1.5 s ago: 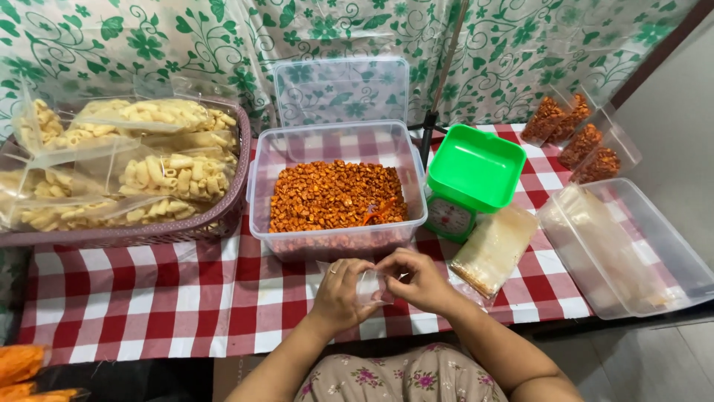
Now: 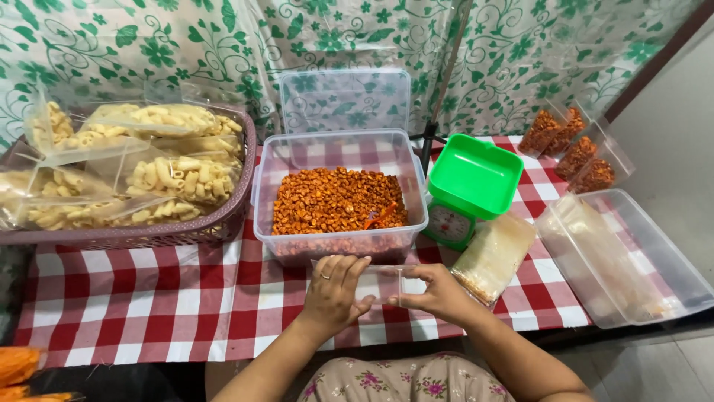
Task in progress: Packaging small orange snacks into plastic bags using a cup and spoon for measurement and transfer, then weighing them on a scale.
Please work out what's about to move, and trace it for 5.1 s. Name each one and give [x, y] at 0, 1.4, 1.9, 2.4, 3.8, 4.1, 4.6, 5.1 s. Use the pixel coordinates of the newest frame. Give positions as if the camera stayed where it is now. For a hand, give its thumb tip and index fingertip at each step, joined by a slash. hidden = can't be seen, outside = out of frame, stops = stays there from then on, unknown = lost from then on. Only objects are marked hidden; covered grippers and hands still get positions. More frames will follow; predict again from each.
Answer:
small clear plastic bag: [377, 286] [371, 263] [365, 266] [356, 270] [357, 270] [359, 270] [309, 275] [308, 265]
left hand: [373, 293]/[366, 260] [324, 279]/[315, 256] [316, 277]/[315, 266] [316, 274]/[311, 271] [306, 275]/[292, 275] [385, 284]/[360, 239] [340, 282]/[311, 248] [306, 282]/[301, 246]
right hand: [390, 303]/[389, 274] [401, 283]/[392, 248] [394, 284]/[386, 250] [385, 287]/[375, 254] [391, 288]/[385, 253] [371, 278]/[383, 279] outside [449, 8]/[479, 16]

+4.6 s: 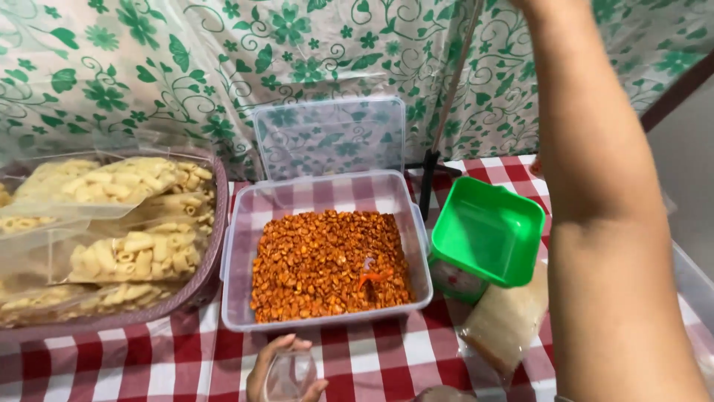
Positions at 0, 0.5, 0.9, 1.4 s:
small clear plastic bag: [290, 375] [290, 354] [291, 359] [283, 373]
left hand: [328, 379]/[292, 338] [287, 383]/[283, 326] [326, 378]/[287, 324] [322, 377]/[280, 333]
right hand: [440, 24]/[482, 21] [447, 34]/[483, 41] [466, 87]/[499, 98] [453, 7]/[496, 33]

